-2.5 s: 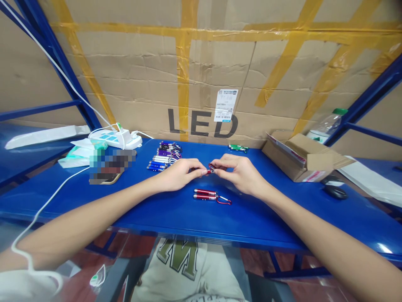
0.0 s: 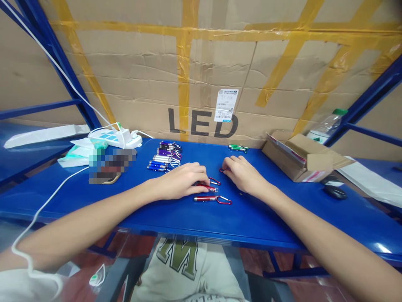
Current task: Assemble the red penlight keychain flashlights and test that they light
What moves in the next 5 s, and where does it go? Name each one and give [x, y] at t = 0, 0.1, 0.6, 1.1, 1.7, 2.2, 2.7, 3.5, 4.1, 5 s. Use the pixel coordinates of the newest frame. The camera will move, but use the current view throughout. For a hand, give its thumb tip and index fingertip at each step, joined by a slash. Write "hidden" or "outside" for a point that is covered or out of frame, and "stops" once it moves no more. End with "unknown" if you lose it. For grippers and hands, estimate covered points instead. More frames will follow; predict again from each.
red penlight keychain flashlight: [208, 188] [208, 184] [207, 170] [205, 166] [205, 166] [205, 166] [205, 166] [207, 169] stops
small red carabiner clip: [222, 170] [222, 170] [221, 171] [220, 172] [223, 169] [221, 171] [221, 171] [215, 166] stops
left hand: [210, 191]/[209, 188] [210, 187]/[209, 185] [208, 171]/[205, 171] [206, 167]/[205, 167] [206, 167]/[205, 167] [205, 167]/[205, 166] [206, 168]/[206, 167] [208, 171]/[207, 170] stops
right hand: [224, 169]/[224, 171] [224, 169]/[225, 173] [223, 169]/[224, 174] [223, 170]/[225, 176] [224, 169]/[225, 172] [224, 171]/[222, 172] [223, 171]/[222, 175] [220, 169]/[218, 168] [218, 168]/[212, 167] [218, 167]/[211, 165]

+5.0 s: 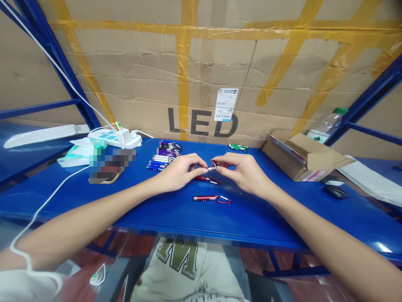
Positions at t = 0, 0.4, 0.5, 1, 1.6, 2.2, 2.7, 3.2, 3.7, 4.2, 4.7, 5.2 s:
red penlight keychain flashlight: [207, 169] [208, 168] [207, 168] [204, 165] [207, 177] [202, 186] stops
red penlight keychain flashlight: [205, 198] [205, 198] [205, 198] [205, 198] [205, 198] [205, 198] [205, 191] [210, 173] [213, 170] stops
left hand: [207, 170]/[208, 170] [208, 168]/[208, 170] [208, 169]/[207, 170] [206, 165]/[204, 166] [208, 174]/[207, 177] [202, 171]/[199, 172] [202, 178]/[202, 178] [204, 157]/[204, 162] [182, 128]/[199, 143] stops
right hand: [218, 167]/[210, 165] [215, 168]/[211, 163] [216, 166]/[211, 163] [214, 171]/[209, 163] [209, 178]/[211, 178] [209, 188]/[209, 187] [206, 194]/[210, 193] [209, 176]/[209, 175] stops

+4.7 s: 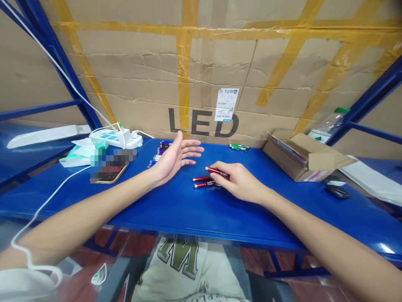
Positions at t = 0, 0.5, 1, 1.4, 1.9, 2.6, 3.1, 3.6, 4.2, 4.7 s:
red penlight keychain flashlight: [203, 185] [203, 185] [203, 185] [203, 185] [203, 185] [205, 185] [207, 179] [214, 169] [214, 171] [215, 174]
red penlight keychain flashlight: [215, 170] [215, 171] [214, 172] [212, 182] [207, 193] [209, 195] stops
right hand: [211, 174]/[207, 174] [211, 174]/[208, 176] [211, 175]/[207, 177] [208, 187]/[203, 188] [207, 198]/[209, 194] [208, 188]/[209, 186] [208, 182]/[210, 183] [212, 174]/[209, 173] [211, 176]/[208, 175] [208, 178]/[214, 182]

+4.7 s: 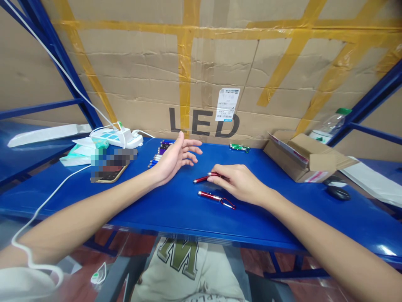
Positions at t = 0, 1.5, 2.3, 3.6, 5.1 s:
red penlight keychain flashlight: [202, 180] [202, 180] [202, 180] [206, 178] [215, 168]
red penlight keychain flashlight: [215, 174] [215, 179] [212, 186] stops
right hand: [209, 178]/[214, 182] [208, 182]/[213, 186] [212, 177]/[205, 181] [211, 179]/[212, 181] [212, 168]/[216, 177]

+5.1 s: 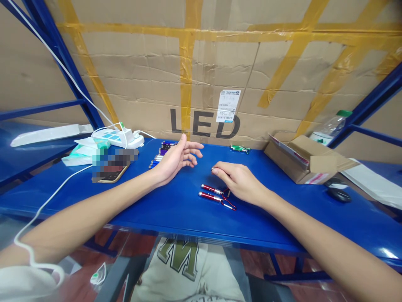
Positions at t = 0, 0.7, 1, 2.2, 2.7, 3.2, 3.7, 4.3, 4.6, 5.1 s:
left hand: [188, 132]/[203, 148] [188, 132]/[203, 148] [188, 132]/[203, 148] [182, 128]/[205, 144] [180, 128]/[208, 143] [179, 128]/[209, 140] [175, 126]/[208, 139] stops

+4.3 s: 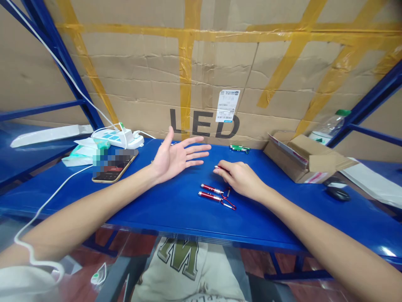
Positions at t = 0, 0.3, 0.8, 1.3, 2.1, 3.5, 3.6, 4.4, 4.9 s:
red penlight keychain flashlight: [221, 169] [221, 169] [215, 175] [211, 176] stops
red penlight keychain flashlight: [211, 189] [211, 189] [211, 189] [210, 189] [216, 168] [216, 171] [216, 171] [212, 184] [211, 184]
right hand: [214, 169]/[220, 176] [213, 170]/[220, 177] [214, 176]/[208, 176] [207, 190]/[208, 189] [214, 171]/[211, 173] [213, 174]/[212, 178] [213, 175]/[211, 179] [209, 187]/[205, 184] [206, 201]/[215, 197]

